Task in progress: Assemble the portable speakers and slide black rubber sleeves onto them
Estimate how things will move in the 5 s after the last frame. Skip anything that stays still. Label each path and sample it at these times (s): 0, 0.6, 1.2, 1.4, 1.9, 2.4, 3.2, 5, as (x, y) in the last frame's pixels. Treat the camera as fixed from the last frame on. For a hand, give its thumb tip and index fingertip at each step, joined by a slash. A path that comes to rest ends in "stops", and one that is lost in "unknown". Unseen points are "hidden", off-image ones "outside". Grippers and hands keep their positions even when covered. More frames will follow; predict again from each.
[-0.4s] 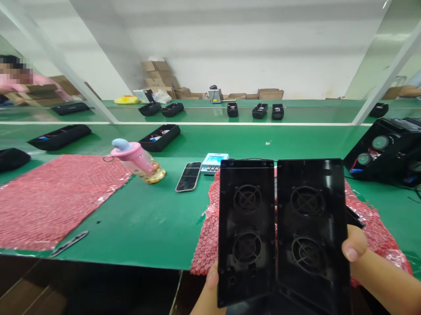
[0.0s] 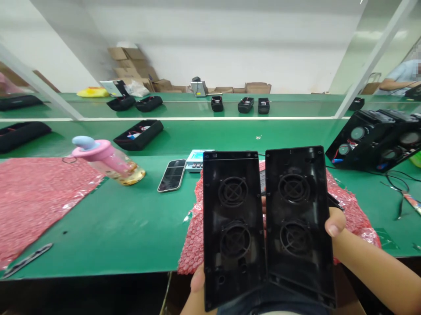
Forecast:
black speaker grille cover: (278, 179) (278, 179) (278, 179) (278, 179) (278, 179) (271, 183) (266, 172) (273, 178)
black speaker body with drivers: (277, 195) (277, 195) (277, 195) (277, 195) (277, 195) (272, 197) (269, 182) (277, 190)
black speaker grille cover: hidden (203, 202) (213, 205) (207, 212) stops
black speaker grille cover: (298, 227) (300, 227) (301, 227) (302, 227) (303, 223) (303, 221) (303, 221) (309, 223)

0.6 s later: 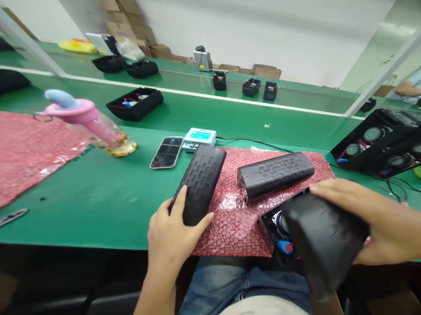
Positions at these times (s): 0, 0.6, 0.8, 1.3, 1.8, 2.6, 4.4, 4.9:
black speaker grille cover: (276, 171) (276, 171) (276, 171) (276, 171) (273, 174) (269, 162) (278, 170) (278, 170)
black speaker body with drivers: (279, 189) (279, 189) (279, 189) (279, 189) (272, 189) (271, 173) (280, 182) (280, 182)
black speaker grille cover: (199, 186) (208, 190) (202, 196) stops
black speaker grille cover: (304, 225) (300, 223) (301, 223) (303, 219) (305, 218) (305, 218) (311, 220) (302, 216)
left hand: (207, 210)/(181, 188) (213, 214)/(197, 192) (220, 215)/(216, 195) (291, 274)/(296, 247) (284, 265)/(288, 223) (263, 182)/(258, 156) (283, 236)/(301, 208) (277, 232)/(294, 201)

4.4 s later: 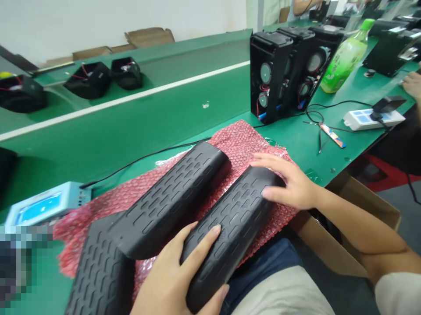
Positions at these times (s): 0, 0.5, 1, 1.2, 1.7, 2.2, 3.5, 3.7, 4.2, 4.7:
black speaker body with drivers: (184, 215) (184, 215) (184, 215) (184, 215) (184, 215) (184, 215) (175, 214) (175, 210) (180, 208) (181, 209)
black speaker grille cover: (234, 232) (232, 225) (236, 220) (235, 219) (239, 231) (219, 251) (212, 246) stops
left hand: (212, 274)/(217, 228) (205, 275)/(206, 223) (206, 278)/(214, 224) (206, 276)/(211, 220) (203, 296)/(222, 238) (218, 289)/(207, 240) (199, 255)/(196, 241) (208, 244)/(194, 238) (202, 260)/(199, 242) (207, 245)/(195, 236)
right hand: (261, 192)/(250, 173) (268, 237)/(254, 220) (258, 259)/(246, 240) (260, 248)/(244, 240) (270, 200)/(261, 179) (250, 229)/(241, 215) (184, 220)/(156, 197) (182, 220)/(159, 196) (183, 219)/(165, 196) (182, 221)/(165, 197)

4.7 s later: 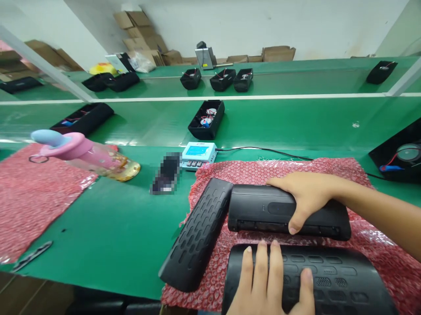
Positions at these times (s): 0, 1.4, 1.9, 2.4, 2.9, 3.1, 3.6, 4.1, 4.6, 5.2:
left hand: (298, 276)/(310, 267) (299, 287)/(309, 275) (299, 287)/(304, 278) (298, 284)/(306, 276) (305, 286)/(311, 271) (302, 286)/(308, 269) (299, 285)/(309, 273) (298, 284)/(308, 273) (295, 287)/(309, 276) (295, 287)/(309, 275)
right hand: (292, 236)/(271, 195) (286, 217)/(263, 189) (283, 219)/(263, 196) (276, 214)/(265, 197) stops

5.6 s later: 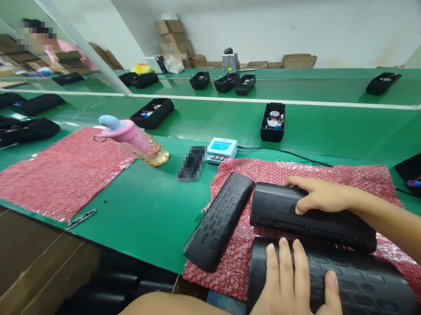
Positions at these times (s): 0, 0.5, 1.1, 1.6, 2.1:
black speaker grille cover: (312, 199) (311, 198) (310, 195) (308, 189) (308, 190)
black speaker body with drivers: (312, 223) (311, 223) (311, 219) (310, 211) (309, 212)
left hand: (321, 279)/(329, 269) (318, 279)/(330, 274) (316, 279)/(329, 264) outside/(323, 248) (328, 314)/(327, 253)
right hand: (299, 211)/(287, 197) (299, 210)/(287, 195) (298, 205)/(289, 193) (296, 197)/(290, 191) (297, 201)/(285, 190)

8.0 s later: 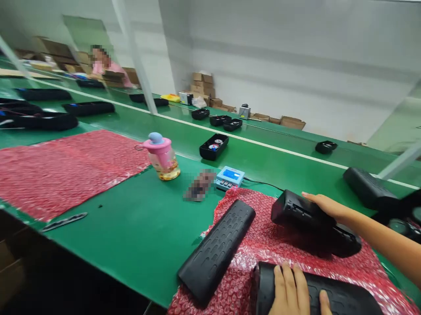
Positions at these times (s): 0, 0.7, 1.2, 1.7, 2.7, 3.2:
black speaker grille cover: (316, 294) (316, 294) (313, 309) (321, 170) (274, 161) (275, 160)
black speaker body with drivers: hidden hidden hidden (321, 202) (272, 170) (274, 170)
left hand: (309, 293)/(303, 274) (319, 296)/(319, 278) outside/(333, 301) (284, 207)/(301, 182) (276, 152)/(269, 148) unknown
right hand: (301, 195)/(302, 214) (298, 213)/(301, 216) (295, 210)/(300, 214) unknown

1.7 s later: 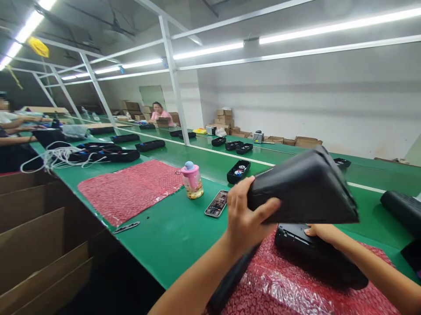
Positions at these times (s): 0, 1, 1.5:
black speaker grille cover: (303, 187) (285, 181) (286, 180)
black speaker body with drivers: (309, 215) (283, 190) (286, 190)
left hand: (278, 218)/(274, 194) (286, 172)/(280, 169) unknown

